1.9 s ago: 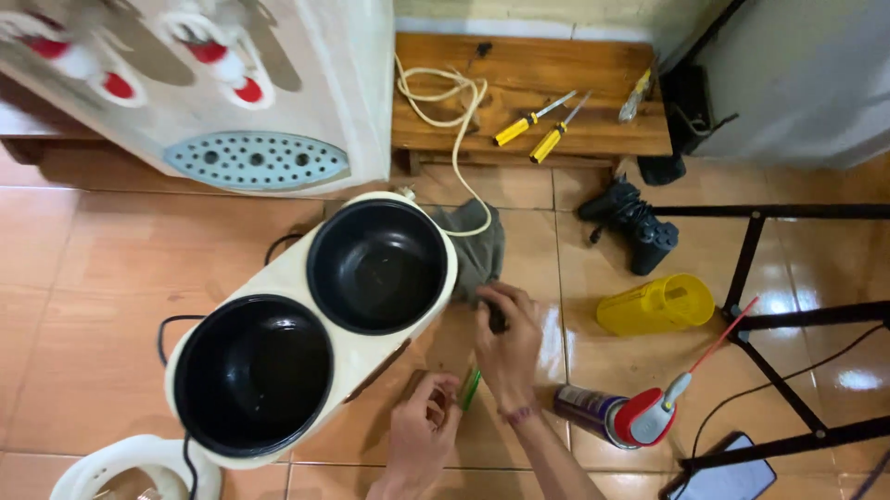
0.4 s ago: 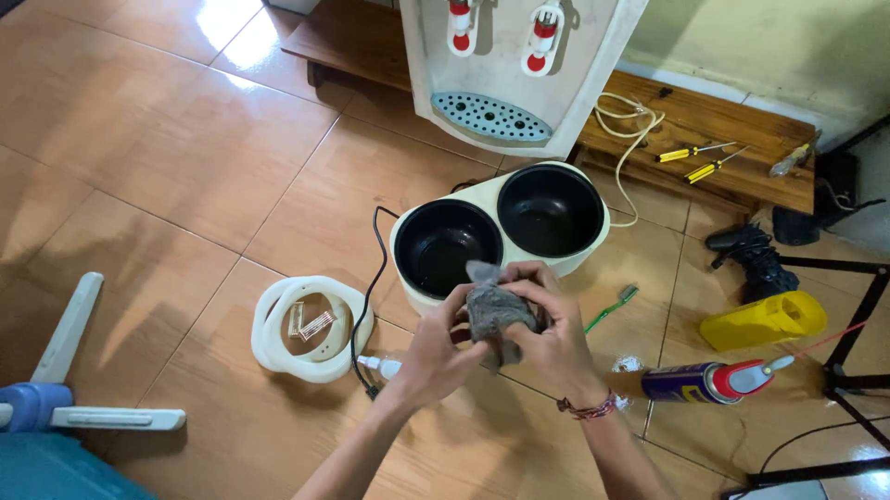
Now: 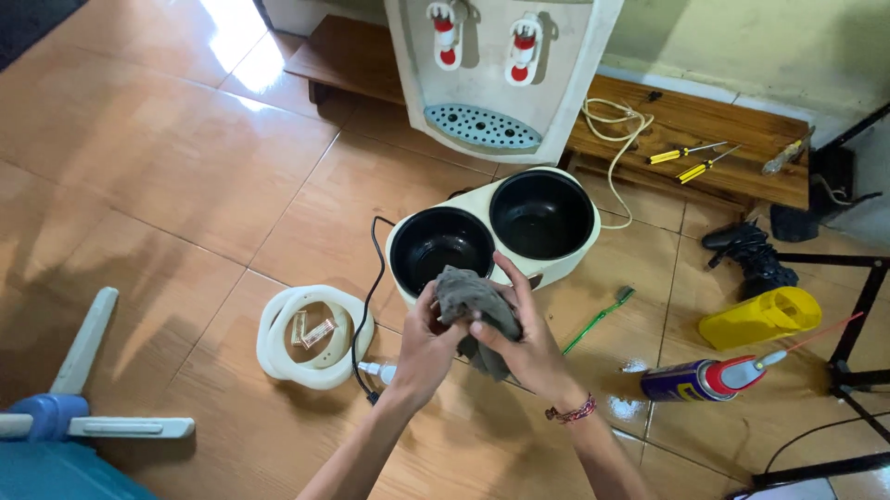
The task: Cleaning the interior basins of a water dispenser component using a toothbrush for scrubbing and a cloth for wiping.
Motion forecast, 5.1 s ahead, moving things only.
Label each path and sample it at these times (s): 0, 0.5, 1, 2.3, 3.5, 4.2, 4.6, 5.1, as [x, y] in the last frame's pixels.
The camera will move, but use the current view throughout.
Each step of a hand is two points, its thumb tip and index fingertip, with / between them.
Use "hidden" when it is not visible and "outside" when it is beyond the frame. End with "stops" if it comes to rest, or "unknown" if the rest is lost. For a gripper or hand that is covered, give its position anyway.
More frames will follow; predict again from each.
grey cloth: [476, 314] [487, 284] [447, 250] [424, 272] [453, 241] [452, 249] [462, 268] [471, 269]
left hand: [468, 316]/[466, 283] [409, 296]/[404, 265] [390, 275]/[385, 251] [401, 275]/[388, 254] [441, 291]/[416, 213] [443, 291]/[417, 213] [442, 297]/[416, 214] [440, 296]/[426, 211]
right hand: [470, 324]/[495, 253] [487, 271]/[489, 247] [441, 248]/[444, 232] [428, 272]/[411, 253] [455, 235]/[443, 222] [447, 257]/[443, 241] [465, 273]/[456, 259] [478, 278]/[470, 265]

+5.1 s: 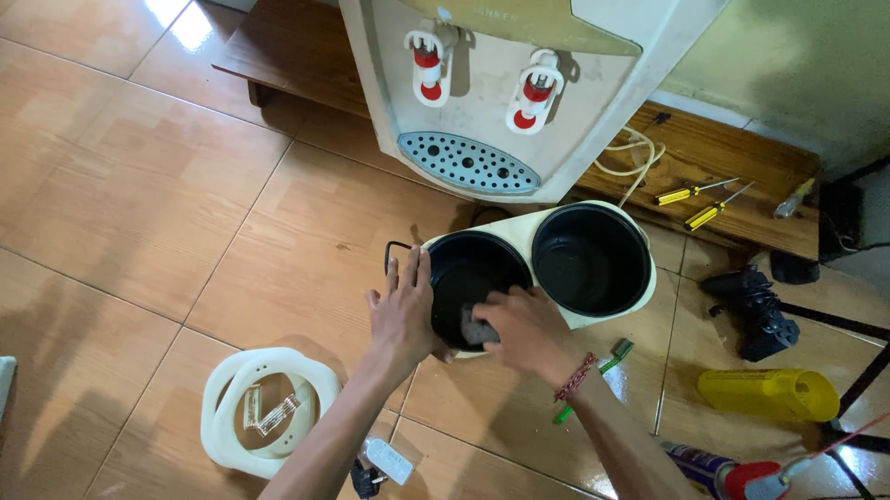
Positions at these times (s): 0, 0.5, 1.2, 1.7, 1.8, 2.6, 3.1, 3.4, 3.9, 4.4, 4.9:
grey cloth: [478, 326] [493, 277] [512, 274] [507, 264] [510, 262] [515, 285] [486, 305] [465, 270] [480, 249] [465, 308] [565, 399]
left hand: [443, 363]/[422, 252] [443, 364]/[420, 257] [447, 364]/[422, 257] [481, 375]/[427, 259] [479, 366]/[429, 255] [462, 350]/[432, 238] [462, 350]/[435, 239] [456, 351]/[436, 237] [458, 353]/[436, 237] [458, 345]/[437, 236] [462, 349]/[429, 240]
right hand: [488, 339]/[476, 320] [494, 295]/[497, 278] [516, 303]/[511, 269] [516, 295]/[510, 258] [519, 290]/[514, 254] [512, 289]/[517, 270] [488, 295]/[501, 283] [460, 285]/[459, 281] [484, 273]/[482, 269] [480, 297]/[473, 328] [588, 374]/[560, 384]

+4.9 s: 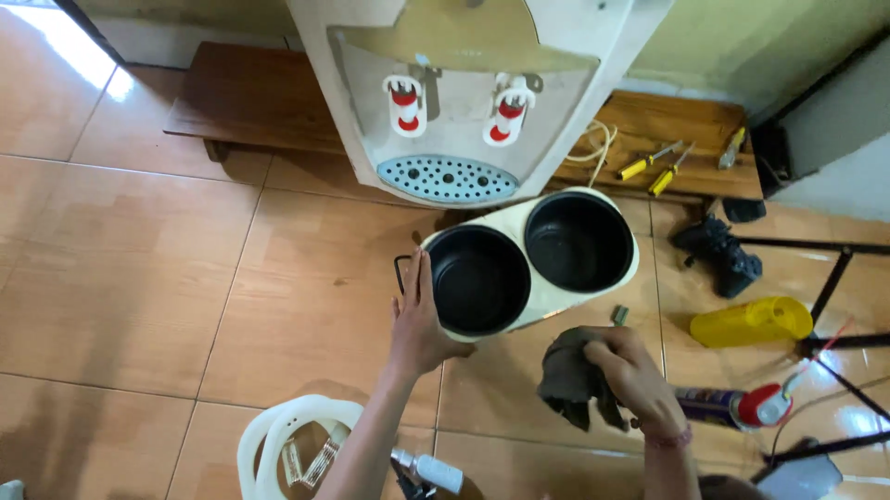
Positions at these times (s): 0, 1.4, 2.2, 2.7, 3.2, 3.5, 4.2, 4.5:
grey cloth: [576, 375] [481, 259] [476, 271] [474, 304] [479, 274] [466, 270] [475, 309] [462, 276]
left hand: [472, 350]/[422, 256] [474, 350]/[429, 249] [480, 348]/[425, 256] [475, 342]/[431, 255] [485, 336]/[436, 244] [498, 329]/[433, 241] stops
right hand: [591, 349]/[568, 363] [488, 292]/[486, 270] [483, 286]/[483, 280] [493, 309]/[502, 299] [498, 280]/[481, 243] [485, 279]/[461, 256] [488, 312]/[474, 294] [474, 270]/[454, 254]

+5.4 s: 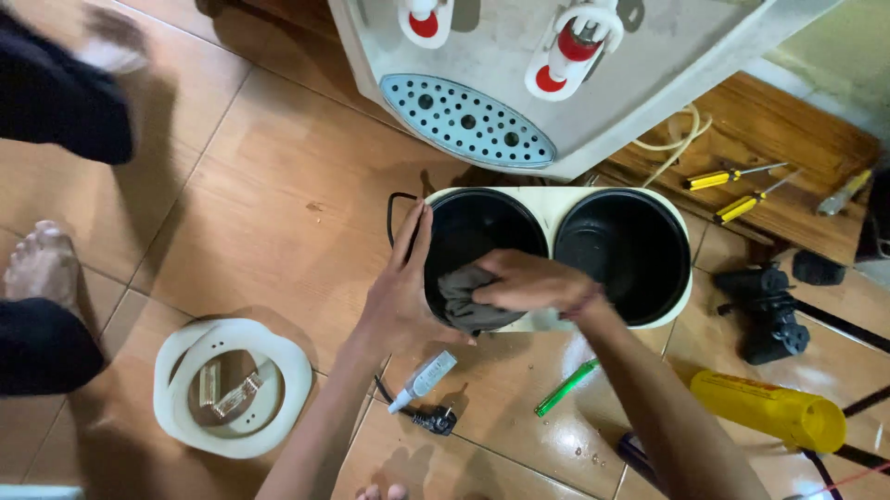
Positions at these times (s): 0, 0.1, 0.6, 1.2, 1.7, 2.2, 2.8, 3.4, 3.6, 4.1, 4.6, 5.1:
grey cloth: [473, 297] [484, 310] [447, 238] [613, 319] [573, 402] [470, 379] [550, 476] [511, 448] [490, 467] [524, 361] [489, 281] [487, 312]
white appliance with two black basins: [552, 258] [552, 258] [552, 258] [552, 258] [552, 258] [552, 258] [552, 258] [555, 252] [555, 259] [566, 278] [574, 302] [578, 310]
left hand: [473, 339]/[428, 199] [451, 295]/[429, 200] [476, 335]/[433, 207] [480, 339]/[440, 210] [441, 343]/[413, 253] [448, 375]/[463, 326] [525, 463]/[551, 390] [453, 293]/[406, 253] [448, 315]/[417, 272] [455, 341]/[420, 296] [459, 348]/[429, 303] [459, 356]/[434, 301]
right hand: [470, 289]/[465, 292] [491, 305]/[483, 298] [462, 250]/[446, 213] [617, 295]/[559, 306] [580, 387]/[515, 380] [479, 408]/[475, 338] [562, 491]/[561, 438] [512, 447]/[526, 404] [499, 470]/[494, 426] [525, 387]/[514, 342] [510, 311]/[504, 282] [519, 330]/[502, 307]

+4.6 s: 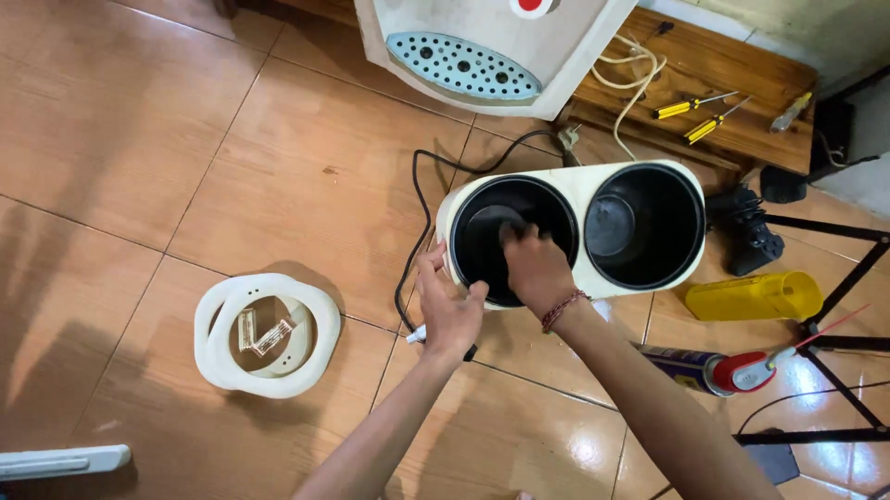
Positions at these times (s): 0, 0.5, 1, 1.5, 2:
grey cloth: [498, 233] [505, 233] [505, 307] [508, 230] [494, 255]
white appliance with two black basins: [578, 233] [584, 240] [592, 260] [583, 248] [570, 226]
left hand: [481, 279]/[449, 242] [482, 285]/[454, 240] [466, 301]/[450, 252] [469, 287]/[448, 253] [468, 229]/[435, 229]
right hand: [520, 258]/[512, 233] [535, 246]/[519, 226] [488, 302]/[495, 284] [529, 251]/[513, 233] [506, 264]/[484, 246]

